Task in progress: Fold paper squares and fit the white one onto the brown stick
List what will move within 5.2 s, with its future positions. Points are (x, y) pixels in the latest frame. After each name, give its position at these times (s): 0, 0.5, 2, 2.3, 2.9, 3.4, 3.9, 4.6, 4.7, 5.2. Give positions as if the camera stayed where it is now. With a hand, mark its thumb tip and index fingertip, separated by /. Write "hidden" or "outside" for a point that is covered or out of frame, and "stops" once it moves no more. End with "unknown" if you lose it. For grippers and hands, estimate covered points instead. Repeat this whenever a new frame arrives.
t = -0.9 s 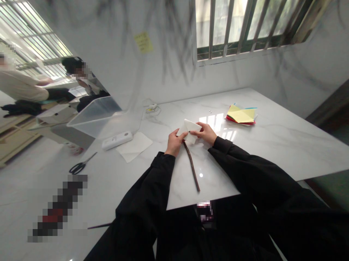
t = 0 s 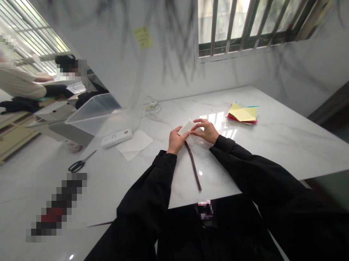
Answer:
left hand: (190, 132)/(188, 130) (187, 132)/(185, 129) (183, 131)/(181, 129) (183, 131)/(181, 129) (183, 126)/(181, 127) (185, 132)/(184, 126) (189, 132)/(184, 125) (183, 125)/(182, 125) (184, 125)/(182, 125) (187, 127)/(184, 126)
right hand: (190, 132)/(192, 132) (193, 128)/(194, 129) (204, 125)/(202, 125) (207, 116)/(205, 117) (197, 117)/(197, 120) (193, 127)/(197, 130) (196, 122)/(197, 126) (191, 129)/(200, 115) (190, 131)/(201, 113) (192, 130)/(203, 107)

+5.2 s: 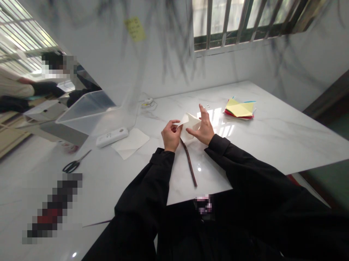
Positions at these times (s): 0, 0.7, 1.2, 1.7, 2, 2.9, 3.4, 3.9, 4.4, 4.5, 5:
left hand: (183, 124)/(180, 123) (176, 120)/(174, 122) (175, 119)/(175, 122) (174, 118)/(176, 123) (172, 119)/(174, 123) (177, 123)/(173, 118) (174, 122)/(171, 118) (173, 122)/(170, 117) (174, 121)/(172, 118) (175, 122)/(174, 119) (177, 123)/(176, 121)
right hand: (189, 127)/(200, 104) (198, 127)/(188, 121) (197, 126)/(192, 117) (196, 123)/(194, 119) (196, 120)/(196, 117) (195, 124)/(193, 119) (193, 126)/(192, 120) (194, 122)/(193, 117) stops

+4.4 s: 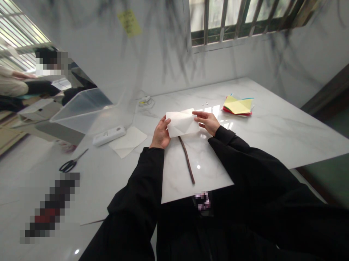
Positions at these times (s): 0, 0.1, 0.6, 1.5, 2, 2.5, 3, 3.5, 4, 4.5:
white paper square: (182, 123) (182, 123) (183, 124) (182, 124) (180, 124) (181, 123) (183, 126) (136, 113) (126, 146) (122, 143)
left hand: (171, 119)/(169, 115) (172, 120)/(171, 117) (175, 121)/(174, 119) (169, 118)/(168, 122) (167, 118)/(167, 121) (166, 118)/(168, 119) (172, 120)/(176, 118) (135, 111)/(131, 100) (153, 139)/(146, 132) (145, 136)/(140, 131)
right hand: (194, 119)/(193, 113) (193, 120)/(192, 113) (193, 118)/(193, 114) (195, 117)/(196, 110) (189, 122)/(193, 119) (190, 120)/(194, 121) (190, 118)/(193, 121) (192, 117)/(193, 120) (191, 120)/(192, 122) (190, 121)/(191, 122)

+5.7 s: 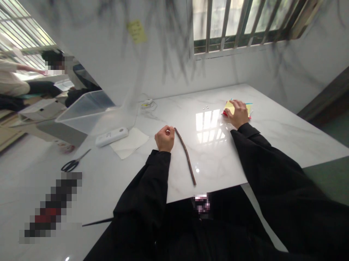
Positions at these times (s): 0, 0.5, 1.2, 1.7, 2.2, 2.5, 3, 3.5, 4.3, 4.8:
yellow paper square: (231, 107) (242, 108) (237, 109) (199, 95) (182, 117) (178, 115) (184, 122) (186, 120) (183, 122) (184, 123)
left hand: (172, 127)/(171, 136) (171, 126)/(172, 135) (172, 126)/(172, 134) (177, 122)/(179, 120) (179, 122)/(180, 123) (176, 122)/(176, 124) (175, 121)/(177, 125) (177, 122)/(177, 122) (174, 123)/(172, 125) (175, 123)/(173, 126)
right hand: (226, 109)/(229, 102) (232, 113)/(234, 115) (243, 107)/(242, 110) (199, 110)/(193, 105) (182, 129)/(179, 128) (181, 129)/(179, 125) (192, 121)/(193, 122) (192, 121)/(196, 120) (193, 114)/(192, 122) (193, 114)/(191, 123)

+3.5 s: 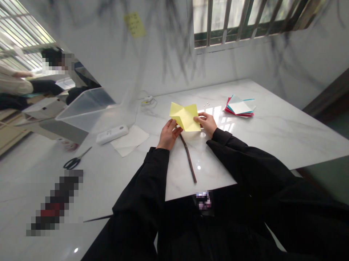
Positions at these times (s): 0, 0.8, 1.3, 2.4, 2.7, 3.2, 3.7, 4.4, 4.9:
yellow paper square: (185, 117) (182, 119) (183, 120) (185, 123) (186, 124) (186, 124) (187, 125) stops
left hand: (177, 119)/(177, 119) (174, 120)/(172, 122) (174, 121)/(172, 124) (182, 124)/(179, 123) (182, 125)/(180, 123) (182, 124)/(181, 123) (184, 125)/(181, 124) (185, 127)/(183, 124) (186, 128)/(184, 124)
right hand: (192, 118)/(196, 117) (193, 111)/(192, 119) (194, 110)/(191, 120) (186, 125)/(187, 126) (186, 125)/(186, 126) (186, 125)/(187, 127) (185, 127)/(187, 128) stops

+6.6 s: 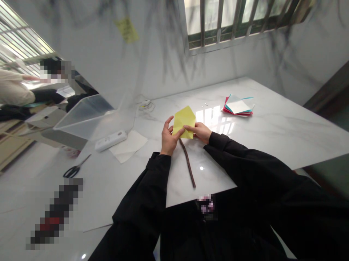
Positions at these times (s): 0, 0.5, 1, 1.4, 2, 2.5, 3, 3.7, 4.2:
yellow paper square: (184, 122) (180, 122) (180, 122) (180, 122) (177, 121) (172, 120) (175, 121) (183, 120) (185, 118)
left hand: (186, 129)/(173, 117) (181, 128)/(178, 124) (182, 128)/(179, 126) (182, 128)/(180, 126) (180, 126)/(177, 126) (176, 124)/(174, 125) (178, 125)/(176, 126) stops
right hand: (181, 126)/(183, 128) (182, 127)/(185, 131) (183, 127)/(185, 130) (183, 127)/(186, 130) (182, 128)/(185, 132) (180, 133)/(183, 137) (181, 132)/(186, 137) (182, 129)/(184, 130) (184, 126)/(186, 127)

